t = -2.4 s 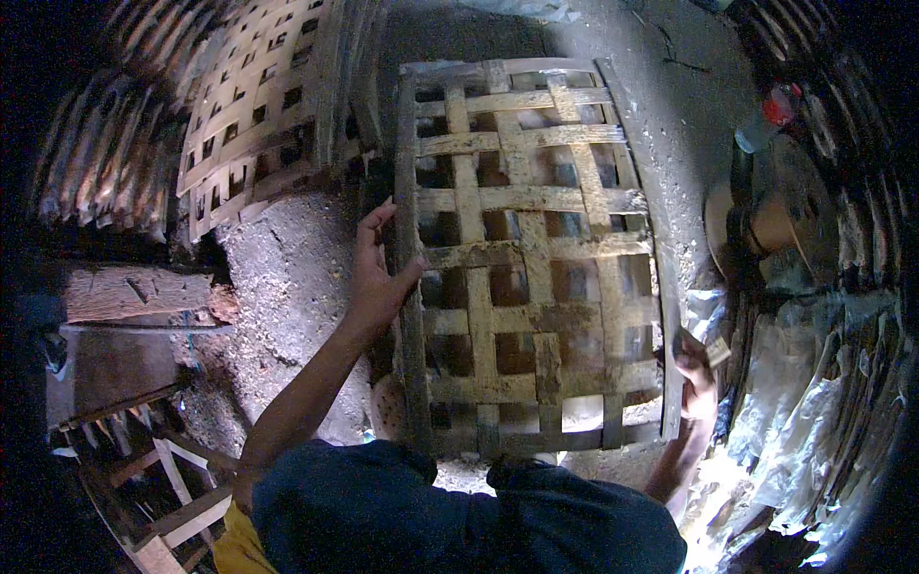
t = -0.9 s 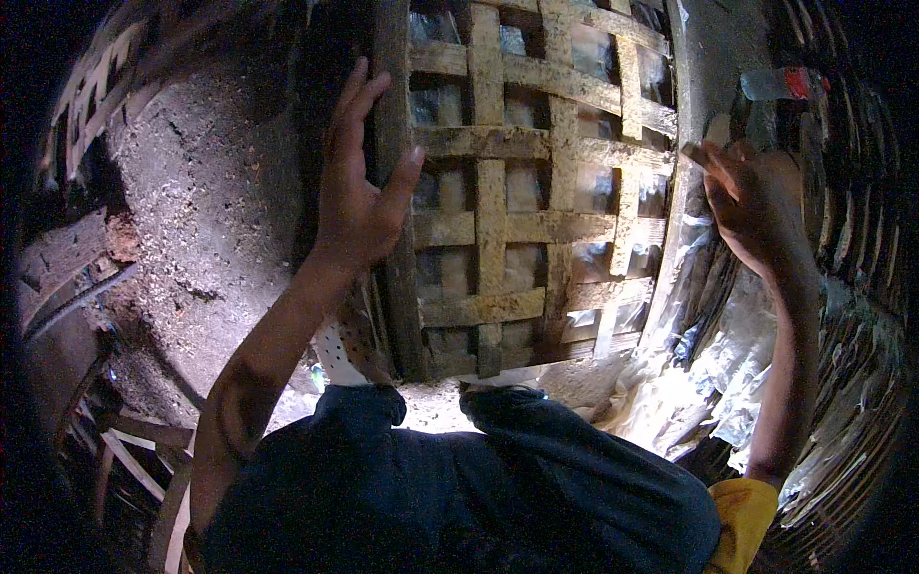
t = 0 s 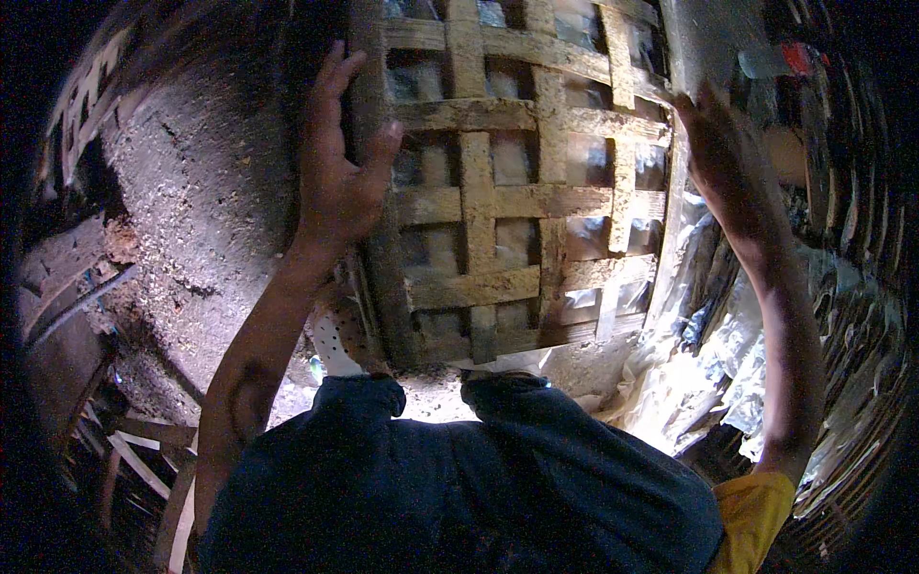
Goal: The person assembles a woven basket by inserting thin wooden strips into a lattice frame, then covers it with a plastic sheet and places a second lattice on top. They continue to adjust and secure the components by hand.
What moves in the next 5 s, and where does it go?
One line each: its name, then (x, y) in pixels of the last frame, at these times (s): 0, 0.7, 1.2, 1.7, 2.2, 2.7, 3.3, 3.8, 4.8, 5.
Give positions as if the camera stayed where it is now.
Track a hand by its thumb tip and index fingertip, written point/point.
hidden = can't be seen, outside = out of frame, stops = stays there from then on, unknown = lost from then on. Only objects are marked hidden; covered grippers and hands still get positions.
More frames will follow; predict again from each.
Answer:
short flat wooden strip: (672, 99) (694, 144) (645, 154) (694, 152) (656, 153) (607, 112) (487, 43) outside (415, 23) (418, 29)
right hand: (706, 132)/(686, 105) (704, 153)/(705, 135) (657, 167)/(660, 142) (690, 159)/(692, 154) (643, 182)/(666, 141) (746, 215)/(759, 205) (511, 73)/(500, 44) (448, 9)/outside (456, 25)/(444, 13) (446, 44)/(440, 28)

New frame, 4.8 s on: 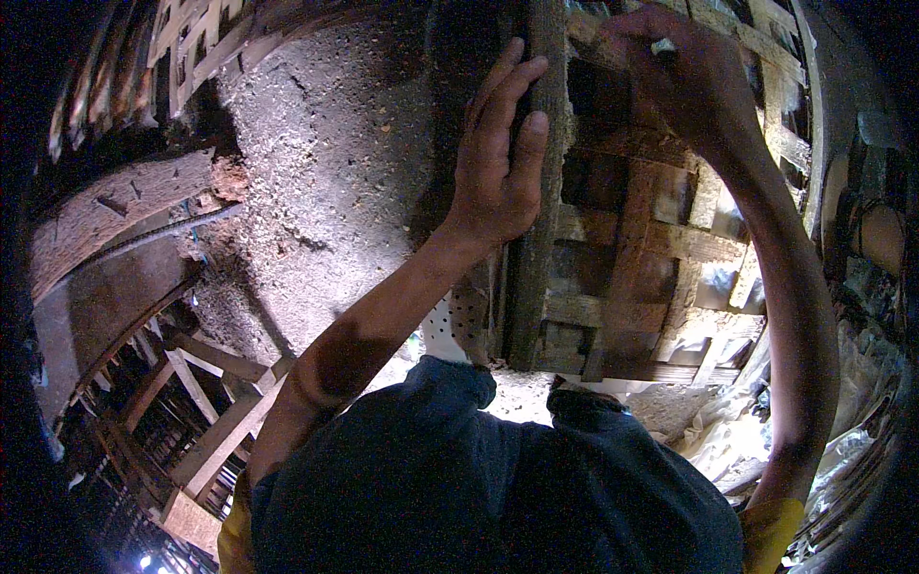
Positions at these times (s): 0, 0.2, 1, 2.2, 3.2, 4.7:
short flat wooden strip: (589, 32) (590, 39) (585, 94) (617, 194) (615, 114) (600, 182)
left hand: (542, 118)/(538, 65) (544, 115)/(539, 62) (541, 114)/(537, 65) (545, 113)/(535, 61) (376, 159)/(341, 120) (545, 198)/(535, 134)
right hand: (630, 45)/(617, 28) (618, 60)/(612, 43) (612, 112)/(608, 97) (644, 203)/(637, 180) (654, 139)/(653, 123) (656, 201)/(644, 186)

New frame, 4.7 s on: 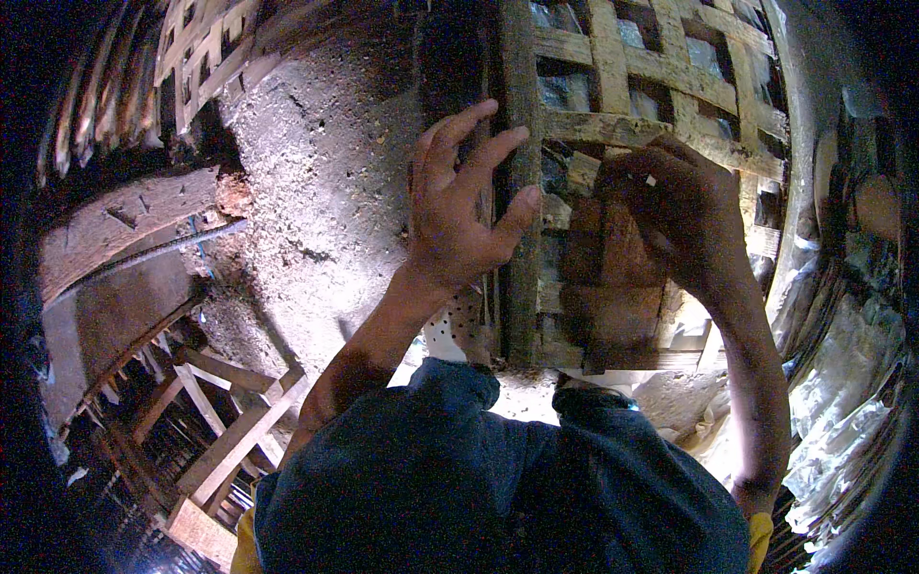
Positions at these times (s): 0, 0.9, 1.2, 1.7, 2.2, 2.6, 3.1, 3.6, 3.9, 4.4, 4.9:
short flat wooden strip: (583, 172) (583, 173) (585, 167) (574, 152) (562, 158) (584, 167) (588, 166) (657, 114) (659, 129) (693, 133) (677, 129)
left hand: (530, 191)/(516, 131) (532, 179)/(535, 144) (539, 184)/(531, 135) (544, 181)/(533, 133) (540, 178)/(528, 130) (535, 185)/(527, 132) (543, 159)/(549, 131) (554, 168)/(559, 153) (594, 158)/(585, 147) (414, 49)/(396, 37) (557, 180)/(537, 133)
right hand: (638, 186)/(625, 172) (621, 218)/(618, 193) (619, 215)/(616, 191) (602, 207)/(594, 170) (594, 179)/(588, 166) (618, 179)/(609, 163) (619, 179)/(612, 153) (681, 149)/(677, 117) (691, 161)/(684, 127) (717, 167)/(710, 127) (703, 163)/(698, 129)

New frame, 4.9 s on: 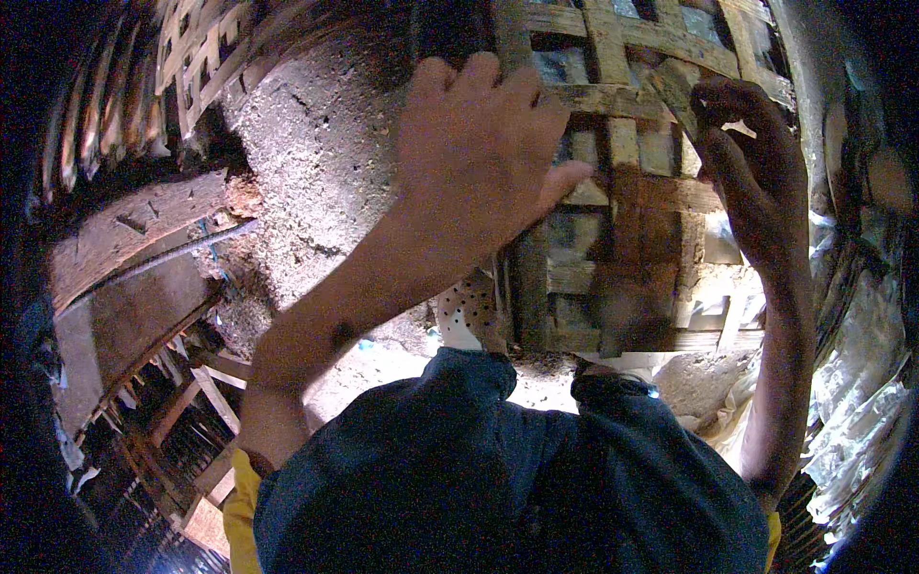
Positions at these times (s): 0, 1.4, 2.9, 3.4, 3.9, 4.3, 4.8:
short flat wooden strip: (678, 95) (555, 190) (880, 219) (868, 220) (826, 173) (825, 117) outside
left hand: (560, 155)/(535, 109) (429, 136)/(423, 109) (663, 106)/(641, 84) (657, 91)/(643, 77) (332, 159)/(306, 151) (463, 47)/(431, 15) (535, 49)/outside
right hand: (708, 128)/(699, 94) (562, 214)/(572, 178) (862, 209)/(859, 204) (848, 211)/(844, 204) (823, 182)/(821, 166) (813, 133)/(815, 105) outside

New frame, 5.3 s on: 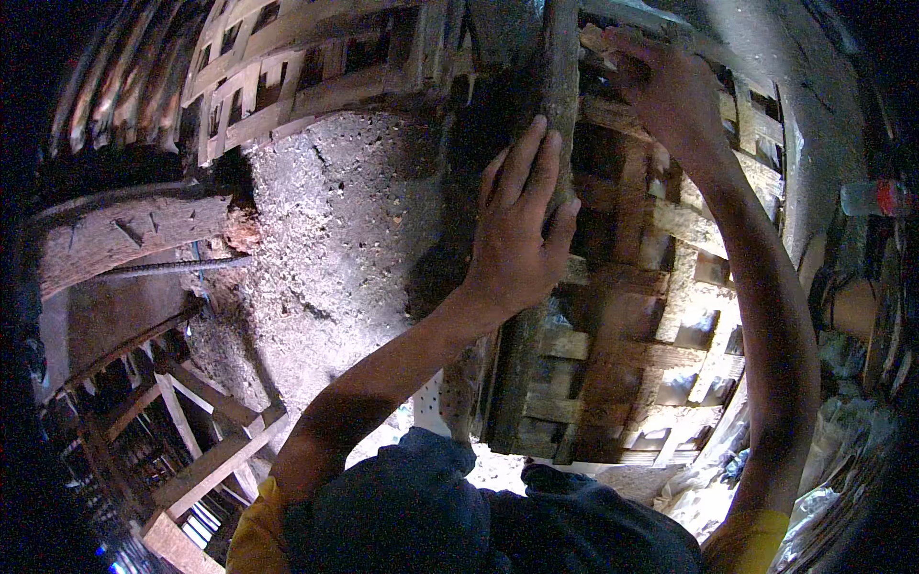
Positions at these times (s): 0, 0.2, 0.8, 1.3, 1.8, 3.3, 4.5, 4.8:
short flat wooden strip: (597, 40) (596, 40) (596, 79) (593, 109) (600, 134) (735, 249) (769, 267) (784, 280)
left hand: (567, 205)/(553, 135) (567, 203)/(552, 133) (566, 200)/(551, 131) (564, 196)/(550, 131) (568, 193)/(552, 125) (517, 131)/(496, 98) (504, 58)/(482, 65) (372, 216)/(351, 233)
right hand: (613, 61)/(611, 39) (611, 62)/(610, 40) (614, 95)/(609, 71) (617, 133)/(607, 106) (623, 159)/(616, 126) (744, 281)/(750, 248) (768, 302)/(771, 272) (782, 308)/(788, 273)

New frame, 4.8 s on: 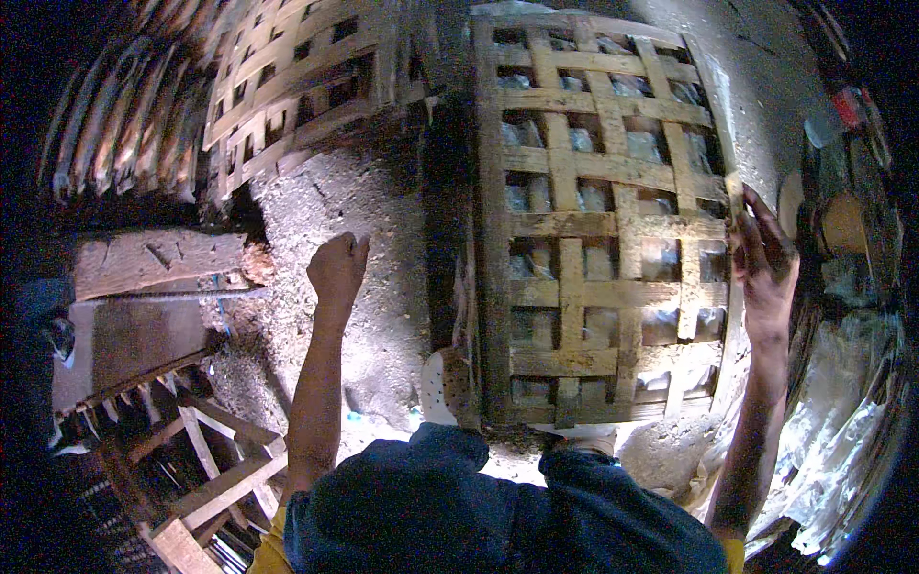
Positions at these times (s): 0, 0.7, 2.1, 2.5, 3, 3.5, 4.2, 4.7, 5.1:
short flat wooden strip: (737, 197) (722, 199) (779, 313) (773, 320) (776, 288) (737, 272) (765, 297) (784, 310) (679, 287)
left hand: (367, 236)/(351, 253) (503, 218)/(504, 194) (454, 270)/(449, 250) (674, 358)/(694, 318) (689, 370)/(701, 343) (686, 375)/(698, 364) (576, 283)/(589, 267) (342, 314)/(328, 303) (464, 318)/(461, 277)
right hand: (743, 221)/(740, 190) (726, 233)/(729, 196) (773, 334)/(787, 313) (775, 329)/(776, 315) (772, 306)/(775, 291) (738, 289)/(735, 273) (760, 311)/(760, 296) (769, 335)/(783, 314) (689, 324)/(693, 294)

